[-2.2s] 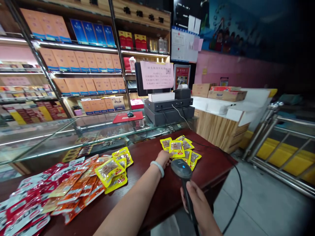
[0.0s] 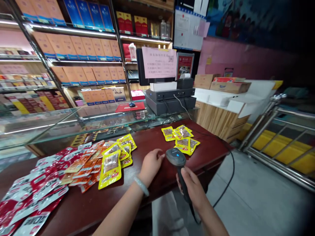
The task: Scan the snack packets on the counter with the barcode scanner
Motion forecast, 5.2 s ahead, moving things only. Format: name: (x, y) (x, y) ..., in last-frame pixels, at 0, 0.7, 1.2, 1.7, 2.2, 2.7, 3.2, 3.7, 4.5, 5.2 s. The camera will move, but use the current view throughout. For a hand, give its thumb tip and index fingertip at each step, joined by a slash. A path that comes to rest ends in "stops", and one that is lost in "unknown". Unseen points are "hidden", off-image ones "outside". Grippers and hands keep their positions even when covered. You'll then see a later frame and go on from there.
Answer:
black barcode scanner: (178, 165) (191, 165) (161, 159) (145, 152) (177, 145) (175, 149) (169, 154) (172, 154) (198, 155) (181, 160)
yellow snack packet: (183, 145) (175, 148) (142, 152) (121, 149) (124, 146) stops
yellow snack packet: (168, 133) (168, 133) (168, 133) (168, 133) (167, 131) (161, 144) (157, 153) (154, 151) (142, 147) (142, 147)
yellow snack packet: (192, 145) (192, 145) (192, 145) (192, 145) (192, 145) (192, 145) (192, 145) (192, 145) (189, 144) (156, 156)
left hand: (163, 155)/(162, 151) (173, 150)/(171, 150) (141, 154)/(138, 154) (126, 147)/(119, 140) (170, 144)/(171, 135) (165, 166)/(165, 152) (160, 182)/(161, 162) (172, 166)/(169, 154) (183, 146)/(180, 145) (149, 165)/(152, 167)
right hand: (181, 167)/(179, 177) (194, 167)/(190, 176) (164, 159)/(164, 168) (148, 151)/(149, 160) (179, 144)/(178, 153) (177, 148)/(176, 157) (171, 153)/(171, 160) (174, 153)/(174, 161) (201, 156)/(198, 163) (185, 161)/(184, 171)

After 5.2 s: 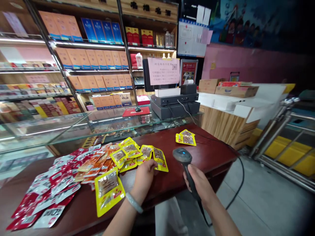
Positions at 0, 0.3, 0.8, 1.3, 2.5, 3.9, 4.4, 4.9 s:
black barcode scanner: (185, 163) (169, 165) (164, 165) (162, 168) (200, 159) (191, 158) (195, 165) (193, 171)
large yellow snack packet: (109, 191) (109, 191) (99, 187) (115, 175) (118, 168) stops
yellow snack packet: (160, 159) (149, 166) (141, 159) stops
yellow snack packet: (187, 139) (187, 139) (187, 139) (187, 139) (181, 144) (135, 156) stops
yellow snack packet: (188, 134) (188, 134) (188, 134) (188, 134) (188, 134) (188, 134) (180, 142) (173, 158)
left hand: (153, 168)/(157, 169) (139, 177)/(144, 177) (129, 176)/(128, 161) (147, 182)/(144, 167) (180, 147)/(175, 143) (180, 141)/(178, 133) (183, 152)/(183, 147) (170, 161)/(166, 155)
right hand: (188, 164)/(187, 174) (174, 165)/(170, 174) (168, 165)/(165, 173) (166, 166)/(166, 177) (203, 159)/(199, 167) (195, 160)/(191, 166) (199, 167)/(194, 171) (197, 173)/(192, 180)

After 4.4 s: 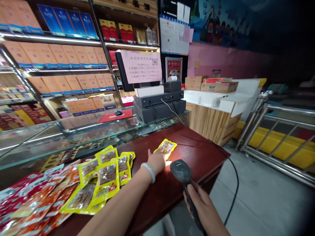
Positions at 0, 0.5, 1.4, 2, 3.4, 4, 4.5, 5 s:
black barcode scanner: (184, 180) (180, 191) (114, 216) (112, 213) (163, 171) (148, 172) (142, 173) (142, 172)
yellow snack packet: (106, 181) (106, 181) (106, 181) (106, 181) (106, 181) (116, 173) (121, 162) (124, 156)
yellow snack packet: (165, 149) (157, 172) (100, 173) (93, 184) (156, 150) (163, 149) stops
left hand: (170, 161)/(170, 154) (155, 175)/(149, 168) (102, 182)/(93, 176) (95, 186)/(81, 176) (152, 147)/(146, 144) (124, 162)/(118, 159) (124, 153)/(122, 153) (132, 154)/(132, 150)
right hand: (187, 184)/(183, 186) (185, 197)/(181, 202) (112, 227)/(123, 233) (111, 221)/(121, 229) (166, 172)/(166, 184) (151, 172)/(149, 177) (143, 176)/(143, 187) (143, 176)/(142, 187)

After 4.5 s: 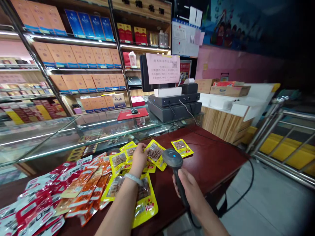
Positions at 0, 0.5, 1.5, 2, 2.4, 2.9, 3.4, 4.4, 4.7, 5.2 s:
black barcode scanner: (175, 166) (174, 165) (176, 169) (181, 167) (183, 167) (180, 183) (183, 200) (186, 191) (176, 200) (168, 208)
large yellow snack packet: (114, 187) (114, 187) (114, 187) (114, 187) (114, 187) (114, 187) (114, 187) (123, 187) (136, 202) (137, 211)
yellow snack packet: (149, 167) (149, 167) (158, 157) (162, 154) (174, 156) (174, 156) (174, 156) hidden hidden hidden
yellow snack packet: (145, 200) (145, 200) (145, 200) (145, 200) (145, 200) (147, 207) (156, 199) (175, 155) stops
yellow snack packet: (156, 154) (161, 148) (170, 151) (170, 151) (170, 151) (170, 151) (170, 151) hidden hidden hidden
left hand: (149, 148)/(146, 148) (156, 149)/(156, 146) (158, 161)/(150, 155) (160, 158)/(155, 151) (164, 156)/(160, 144) (152, 178)/(147, 171) (151, 202)/(147, 195) (144, 188)/(135, 171) (141, 213)/(138, 188) (141, 208)/(125, 205)
right hand: (178, 168)/(176, 179) (177, 168)/(175, 179) (179, 172)/(177, 182) (185, 171)/(182, 182) (188, 171)/(184, 182) (186, 186)/(182, 194) (191, 206)/(185, 213) (193, 196)/(187, 198) (181, 205)/(178, 211) (173, 212)/(173, 226)

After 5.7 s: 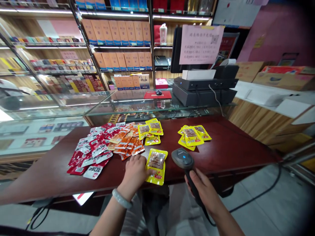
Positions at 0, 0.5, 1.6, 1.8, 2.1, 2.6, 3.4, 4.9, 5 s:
black barcode scanner: (185, 166) (186, 162) (203, 161) (204, 161) (194, 156) (194, 156) (202, 153) (193, 147) (195, 147)
large yellow snack packet: (157, 166) (163, 152) (217, 153) stops
yellow snack packet: (155, 128) (155, 128) (155, 128) (155, 128) (155, 127) (164, 130) (197, 127) stops
yellow snack packet: (144, 130) (144, 130) (144, 130) (144, 130) (144, 130) (144, 130) (144, 130) hidden (174, 135)
left hand: (151, 169)/(145, 165) (156, 154)/(152, 153) (189, 143)/(184, 133) (188, 146)/(182, 133) (159, 126)/(147, 120) (162, 132)/(160, 131) (189, 131)/(183, 124) unknown
right hand: (190, 170)/(186, 176) (192, 165)/(186, 169) (208, 164)/(204, 171) (210, 163)/(205, 170) (200, 159)/(195, 166) (199, 158)/(194, 165) (207, 154)/(202, 164) (199, 149)/(194, 156) (200, 149)/(195, 157)

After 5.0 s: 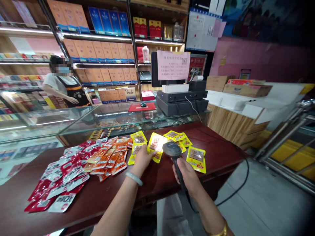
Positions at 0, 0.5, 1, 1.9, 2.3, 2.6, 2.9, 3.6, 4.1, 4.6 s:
black barcode scanner: (174, 156) (190, 160) (178, 163) (166, 165) (173, 161) (178, 161) (174, 162) (172, 161) (170, 165) (176, 163)
yellow snack packet: (157, 146) (178, 139) (186, 145) stops
yellow snack packet: (135, 155) (135, 155) (135, 153) hidden hidden (174, 138) stops
yellow snack packet: (139, 138) (139, 138) (139, 138) (139, 138) (139, 138) (139, 138) (138, 136) (149, 152) (152, 144) (163, 141)
left hand: (155, 152)/(150, 150) (182, 143)/(179, 136) (155, 150)/(151, 144) unknown
right hand: (177, 158)/(175, 166) (194, 163)/(190, 171) (182, 166)/(180, 174) (170, 166)/(169, 174) (176, 163)/(174, 171) (182, 162)/(179, 169) (178, 164)/(177, 171) (176, 163)/(174, 171) (174, 167)/(172, 175) (179, 166)/(175, 172)

